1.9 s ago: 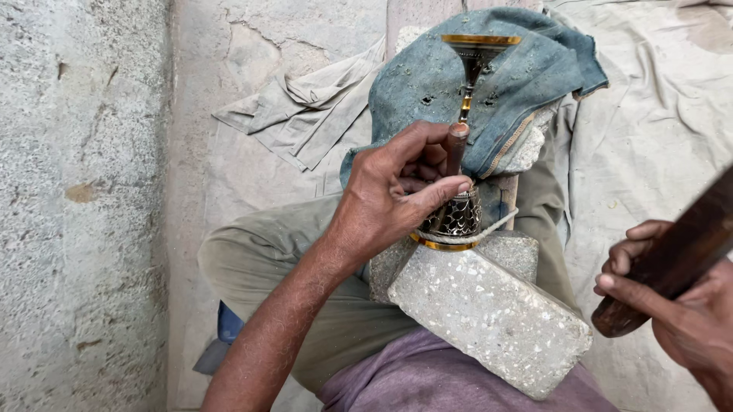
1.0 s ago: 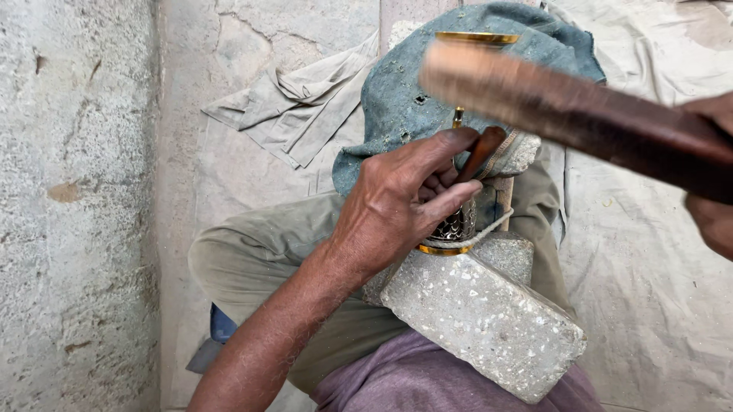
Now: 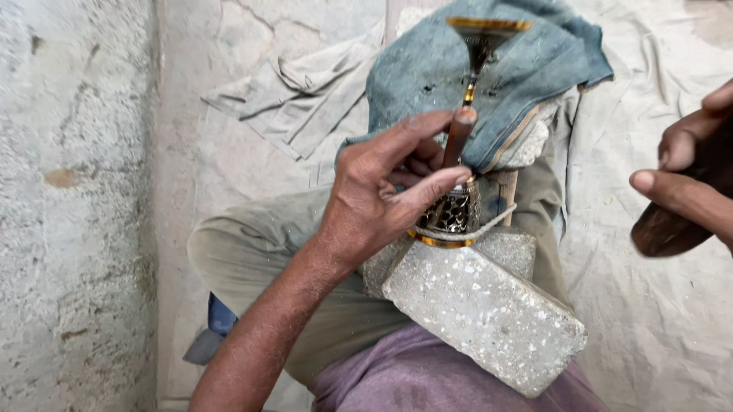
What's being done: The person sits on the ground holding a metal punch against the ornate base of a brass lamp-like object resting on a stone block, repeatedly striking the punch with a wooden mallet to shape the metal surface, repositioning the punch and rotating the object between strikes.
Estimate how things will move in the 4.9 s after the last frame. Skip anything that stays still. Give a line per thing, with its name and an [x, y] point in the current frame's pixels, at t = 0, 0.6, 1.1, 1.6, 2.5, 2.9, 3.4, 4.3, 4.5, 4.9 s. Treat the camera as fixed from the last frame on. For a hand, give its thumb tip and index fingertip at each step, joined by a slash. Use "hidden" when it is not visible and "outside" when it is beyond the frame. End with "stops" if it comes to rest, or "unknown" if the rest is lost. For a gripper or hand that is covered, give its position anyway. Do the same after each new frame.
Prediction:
small brown metal punch: [456, 142] [473, 143] [480, 144] [478, 134] [477, 137] [474, 132] [467, 136] [461, 135] [423, 149] [287, 219]
dark wooden mallet stick: [693, 200] [663, 70] [722, 53] [675, 58] [578, 96] [622, 5] [549, 57] [628, 42] [628, 94] [584, 251]
left hand: [464, 182]/[460, 113] [471, 187]/[480, 116] [478, 183]/[484, 116] [478, 179]/[481, 110] [480, 177]/[478, 108] [474, 172]/[478, 104] [474, 172]/[473, 108] [466, 168]/[462, 109] [432, 179]/[419, 128] [285, 235]/[287, 206]
right hand: [639, 171]/[681, 128] [692, 163]/[702, 126] outside/[710, 130] [711, 155]/[703, 129] [693, 158]/[653, 111] [662, 103]/[676, 47] [655, 126]/[637, 68] [657, 124]/[680, 92] [629, 179]/[647, 163] [555, 234]/[571, 243]

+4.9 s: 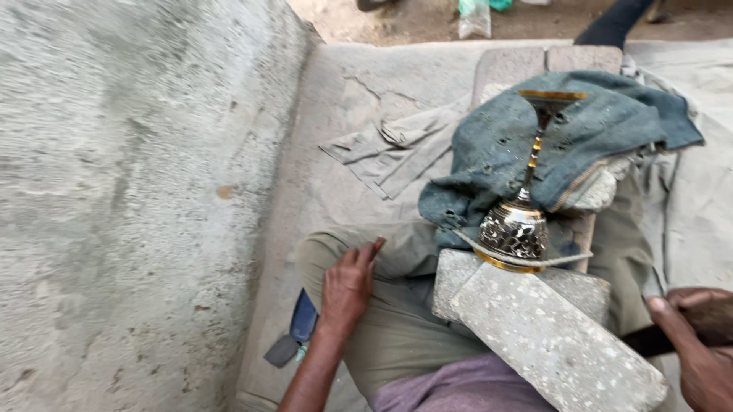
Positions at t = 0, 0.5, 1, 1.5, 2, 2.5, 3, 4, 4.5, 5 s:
small brown metal punch: [374, 248] [471, 239] [528, 226] [531, 226] [548, 232] [538, 209] [549, 216] [515, 211] [575, 223] [593, 235]
dark wooden mallet stick: [693, 327] outside [724, 295] outside outside outside outside outside outside outside
left hand: [371, 262]/[376, 237] [487, 261]/[477, 222] [534, 250]/[530, 208] [536, 247]/[533, 209] [546, 254]/[551, 215] [539, 238]/[545, 191] [543, 243]/[551, 197] [522, 239]/[524, 187] [558, 254]/[584, 208] [569, 261]/[607, 217]
right hand: [654, 303]/[675, 316] [654, 324]/[679, 329] [643, 331]/[668, 313] [676, 293]/[699, 273] [709, 289]/[727, 279] [686, 288]/[698, 290] [688, 237]/[700, 209] [680, 308]/[700, 287] [701, 335]/[717, 324] [714, 318]/outside

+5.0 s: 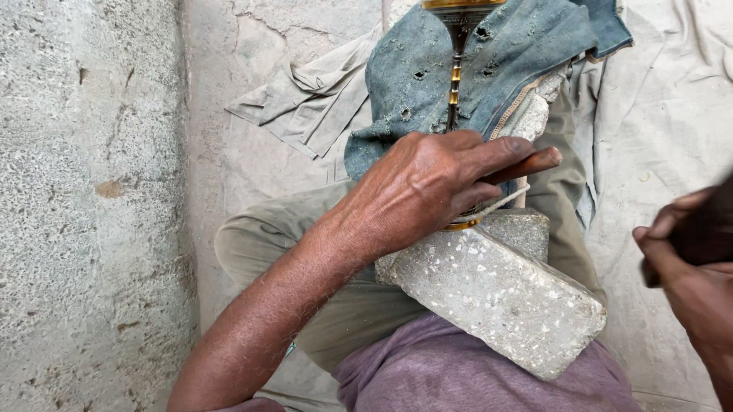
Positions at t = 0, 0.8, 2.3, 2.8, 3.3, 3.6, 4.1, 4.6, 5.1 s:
small brown metal punch: [522, 167] [535, 207] [486, 154] [488, 152] [493, 152] [495, 152] [416, 158] [506, 174] [529, 182]
dark wooden mallet stick: [701, 229] [706, 268] outside outside [650, 150] outside [691, 277] [713, 249] [715, 245]
left hand: [500, 200]/[535, 144] [523, 209]/[561, 200] [481, 185]/[488, 127] [479, 185]/[487, 126] [483, 183]/[491, 124] [486, 183]/[497, 126] [437, 186]/[426, 137] [496, 207]/[520, 152] [509, 208]/[544, 158]
right hand: [638, 225]/[666, 213] [639, 229]/[674, 224] [678, 202]/[701, 215] [685, 202]/[706, 213] [698, 197]/[717, 209] [717, 194]/outside [594, 262]/[613, 242] [633, 263]/[662, 243] [616, 263]/[645, 245]

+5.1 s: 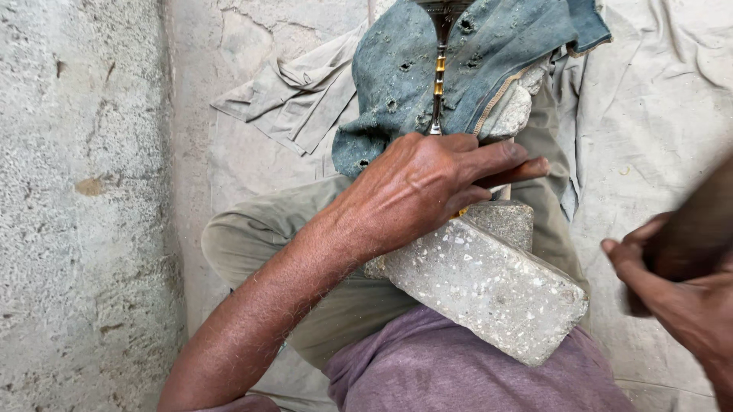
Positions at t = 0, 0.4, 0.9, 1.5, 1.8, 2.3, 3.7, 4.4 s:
small brown metal punch: [512, 174] [514, 179] [467, 152] [484, 158] [490, 156] [498, 159] [506, 167] [514, 168]
dark wooden mallet stick: [689, 235] [688, 250] [661, 193] [673, 136] [706, 116] [704, 136] outside [732, 236]
left hand: [493, 199]/[526, 150] [492, 207]/[526, 165] [466, 188]/[475, 131] [474, 191]/[498, 134] [481, 192]/[505, 133] [486, 190]/[509, 129] [490, 199]/[534, 144] [493, 198]/[533, 142]
right hand: [598, 255]/[625, 237] [608, 229]/[626, 236] [621, 237]/[637, 203] [670, 213]/[675, 189] [692, 202]/[692, 160] [690, 207]/[688, 184] [673, 216]/[684, 215] [680, 204]/[710, 185]

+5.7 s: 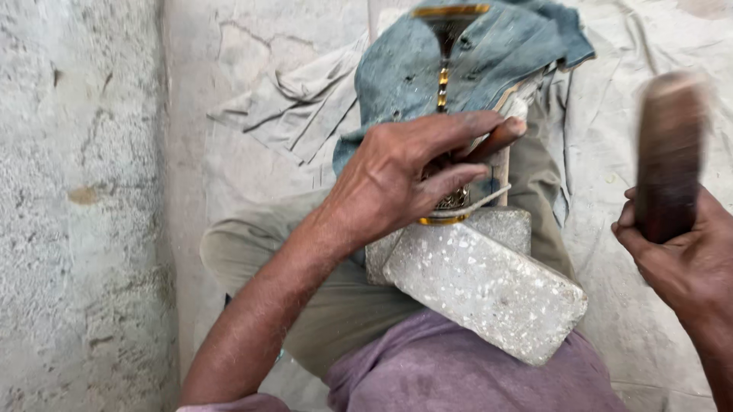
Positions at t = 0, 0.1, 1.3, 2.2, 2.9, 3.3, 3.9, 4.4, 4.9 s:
small brown metal punch: [494, 142] [492, 149] [498, 151] [508, 161] [516, 170] [521, 175] [523, 179] stops
dark wooden mallet stick: [670, 160] [664, 167] [661, 140] [714, 174] [707, 221] [711, 231] [703, 256] [712, 254] [623, 214]
left hand: [488, 182]/[512, 118] [481, 182]/[506, 120] [482, 185]/[508, 130] [490, 192]/[528, 132] [495, 200]/[536, 143] [492, 205]/[533, 152] [498, 198]/[539, 150] [498, 200]/[544, 154] [496, 204]/[533, 168]
right hand: [616, 219]/[629, 198] [603, 231]/[618, 201] [641, 199]/[661, 178] [643, 205]/[658, 206] [633, 224]/[651, 226] [635, 231]/[655, 222] [631, 235]/[661, 222] [651, 241]/[687, 224] [631, 259]/[642, 235]

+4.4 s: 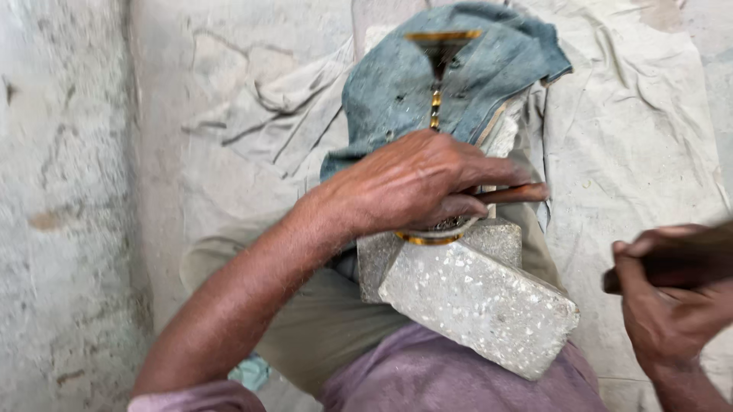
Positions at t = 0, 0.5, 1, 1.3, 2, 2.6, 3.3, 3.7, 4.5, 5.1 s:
small brown metal punch: [511, 195] [509, 199] [511, 196] [510, 195] [477, 160] [476, 169] [310, 179] [333, 199] hidden hidden
dark wooden mallet stick: [681, 259] [599, 220] [669, 270] [671, 259] [633, 170] [563, 175] [547, 223] [571, 254] [493, 185] [514, 219]
left hand: [485, 215]/[528, 170] [483, 219]/[518, 183] [487, 214]/[525, 177] [485, 211]/[523, 173] [465, 198]/[485, 142] [462, 203]/[485, 152] [332, 192]/[313, 160] [340, 195]/[345, 201] [355, 221]/[367, 219] [364, 246]/[376, 240]
right hand: [626, 247]/[659, 231] [607, 262]/[617, 240] [616, 244]/[647, 229] [601, 247]/[626, 234] [578, 228]/[597, 207] [581, 207]/[588, 181] [520, 251]/[522, 225] [563, 264]/[541, 234] [518, 260]/[499, 257] [517, 250]/[502, 249]

